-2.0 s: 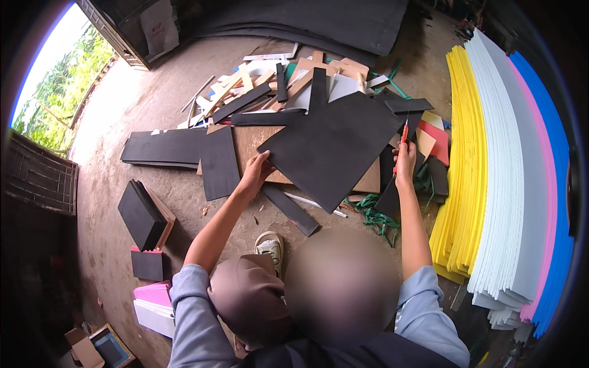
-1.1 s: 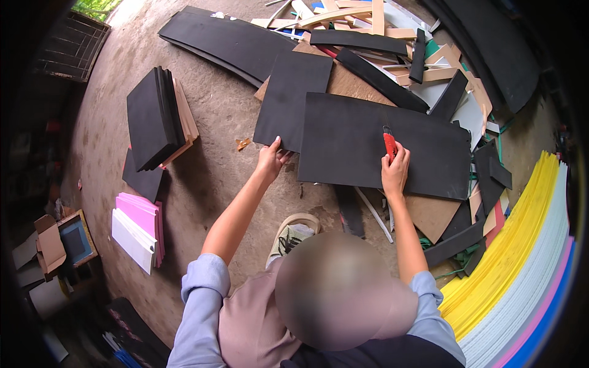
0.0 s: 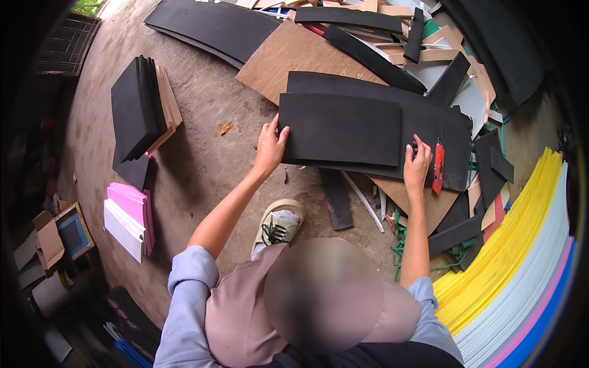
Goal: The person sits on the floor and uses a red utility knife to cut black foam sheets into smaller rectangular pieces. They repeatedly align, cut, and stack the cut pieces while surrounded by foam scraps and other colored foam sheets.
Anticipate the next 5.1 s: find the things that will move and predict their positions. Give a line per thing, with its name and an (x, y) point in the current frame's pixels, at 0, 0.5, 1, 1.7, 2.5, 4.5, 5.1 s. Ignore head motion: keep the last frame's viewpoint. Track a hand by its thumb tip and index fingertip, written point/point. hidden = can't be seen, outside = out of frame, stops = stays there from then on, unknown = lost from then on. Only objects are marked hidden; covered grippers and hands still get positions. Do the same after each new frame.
red utility knife: (439, 166) (439, 166) (439, 166) (439, 166) (439, 166) (439, 166) (437, 150)
left hand: (286, 127)/(278, 113) (291, 118)/(284, 106) (291, 124)/(289, 108) (290, 128)/(286, 109) (284, 152)/(289, 124) (278, 149)/(271, 122) (392, 145)/(401, 122)
right hand: (410, 146)/(417, 135) (398, 141)/(406, 129) (403, 150)/(410, 142) (401, 152)/(408, 144) (396, 148)/(403, 142) (462, 183)/(467, 177) (430, 159)/(444, 153)

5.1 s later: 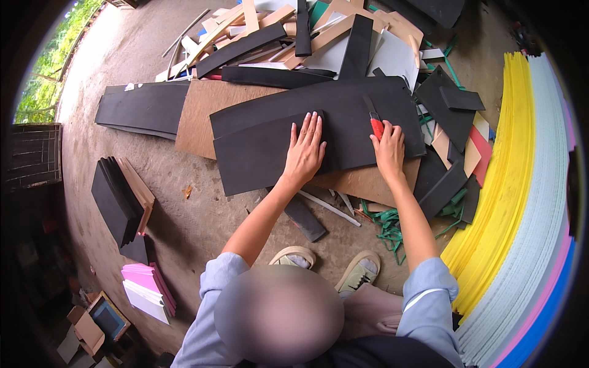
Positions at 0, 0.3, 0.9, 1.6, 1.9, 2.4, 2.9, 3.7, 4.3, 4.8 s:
red utility knife: (376, 125) (358, 128) (333, 136) (346, 196) (348, 197) (332, 138) (337, 153) (365, 186) (363, 124) (362, 124)
black foam template rectangle: (267, 155) (267, 155) (267, 155) (267, 155) (267, 155) (267, 155) (267, 155) (267, 155) (278, 146) (276, 132)
left hand: (323, 145)/(320, 120) (323, 146)/(319, 119) (324, 144)/(320, 120) (324, 141)/(321, 117) (323, 142)/(319, 118) (323, 145)/(320, 119) (324, 144)/(321, 118) (324, 146)/(318, 118) (323, 176)/(320, 135) (319, 161)/(317, 122)
right hand: (374, 137)/(386, 123) (357, 136)/(361, 137) (330, 144)/(338, 146) (345, 203)/(351, 205) (350, 202)/(356, 204) (330, 144)/(337, 147) (338, 159)/(342, 163) (361, 182)/(366, 188) (359, 128)/(363, 134) (359, 128)/(363, 133)

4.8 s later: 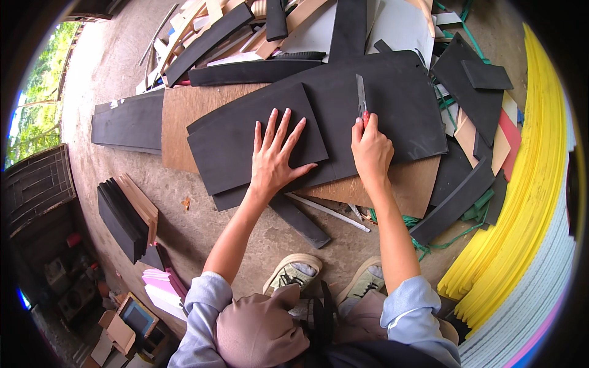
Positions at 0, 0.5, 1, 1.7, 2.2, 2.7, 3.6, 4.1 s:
red utility knife: (364, 115) (364, 114) (364, 114) (316, 103) (347, 192) (350, 146) (336, 109) (321, 106)
black foam template rectangle: (257, 140) (256, 137) (255, 134) (247, 137) (247, 137) (242, 143) (186, 130) (170, 145)
right hand: (360, 121)/(367, 127) (360, 120)/(367, 127) (359, 121)/(367, 126) (317, 114)/(325, 116) (346, 203)/(354, 203) (347, 155)/(355, 156) (334, 117)/(343, 120) (318, 116)/(328, 117)

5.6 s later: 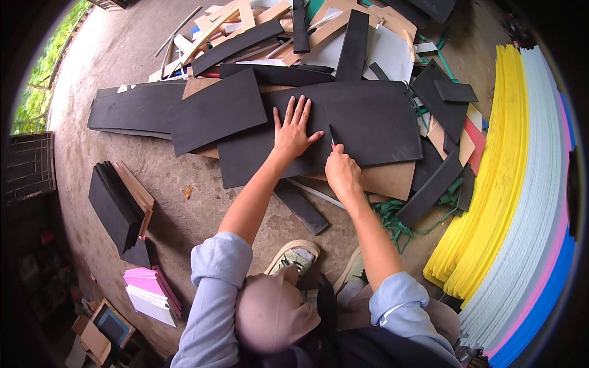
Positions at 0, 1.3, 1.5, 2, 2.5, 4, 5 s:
red utility knife: (333, 144) (368, 174) (371, 163) (448, 150) (480, 178) (428, 173) (385, 168)
large black foam sheet: (324, 129) (324, 129) (330, 127) (395, 135) (498, 128) (371, 180) (367, 183)
left hand: (323, 133)/(309, 100) (318, 122)/(310, 80) (317, 115)/(307, 79) (374, 89)/(363, 74) (466, 54)/(468, 32) (358, 130)/(363, 117) (371, 134)/(371, 124)
right hand: (333, 152)/(338, 156) (364, 176)/(368, 181) (367, 164)/(370, 168) (444, 151)/(441, 156) (476, 183)/(471, 183) (425, 172)/(417, 174) (380, 176)/(386, 181)

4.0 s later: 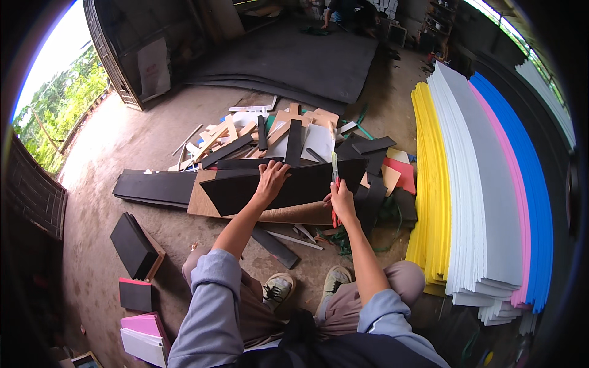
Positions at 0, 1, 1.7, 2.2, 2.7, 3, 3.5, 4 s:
red utility knife: (336, 184) (307, 188) (305, 185) (310, 198) (314, 211) (316, 218) (317, 228) (317, 250)
large black foam sheet: (293, 187) (295, 193) (297, 191) (300, 189) (301, 190) (296, 194) stops
left hand: (289, 175)/(289, 167) (297, 177)/(297, 172) (295, 181)/(295, 176) (301, 183)/(297, 175) (304, 185)/(301, 177) (306, 186)/(301, 178) (306, 187)/(301, 181) (306, 189)/(299, 183)
right hand: (332, 183)/(332, 189) (306, 194)/(312, 197) (306, 189)/(311, 193) (306, 196)/(310, 196) (304, 196)/(311, 197) (309, 198)/(313, 197) (308, 204)/(311, 204) (306, 226)/(311, 222)

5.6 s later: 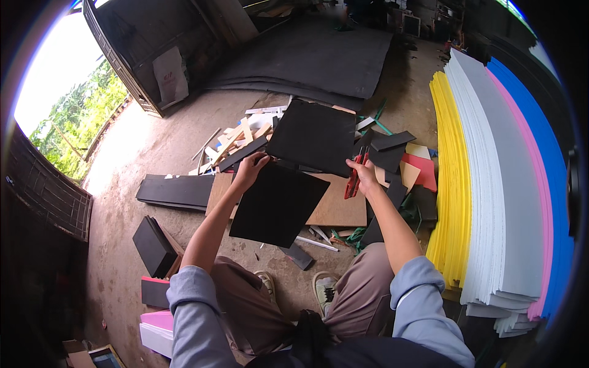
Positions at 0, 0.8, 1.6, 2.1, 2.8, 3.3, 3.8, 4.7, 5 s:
red utility knife: (355, 175) (285, 195) (352, 167) (347, 177) (294, 187) (314, 186) (292, 182) (300, 194) (300, 194)
large black foam sheet: (314, 136) hidden (267, 189) (249, 177) (217, 198) (210, 191) stops
black foam template rectangle: (263, 185) (263, 185) (263, 185) (263, 185) (186, 206) (226, 208) (245, 209) (258, 209) (257, 210)
black foam rectangle: (278, 203) (206, 181) (151, 248) stops
left hand: (268, 156)/(265, 155) (158, 218)/(162, 220) (248, 228)/(239, 217) (254, 201)/(231, 197) (182, 234)/(184, 236) (238, 230)/(228, 233) (236, 243)/(231, 241) (248, 233)/(240, 223) (245, 233)/(240, 224)
right hand: (348, 162)/(357, 161) (276, 179)/(278, 184) (340, 173)/(346, 166) (335, 185)/(341, 178) (284, 196)/(289, 189) (311, 188)/(318, 182) (289, 196)/(290, 186) (278, 211)/(277, 197) (279, 212)/(275, 197)

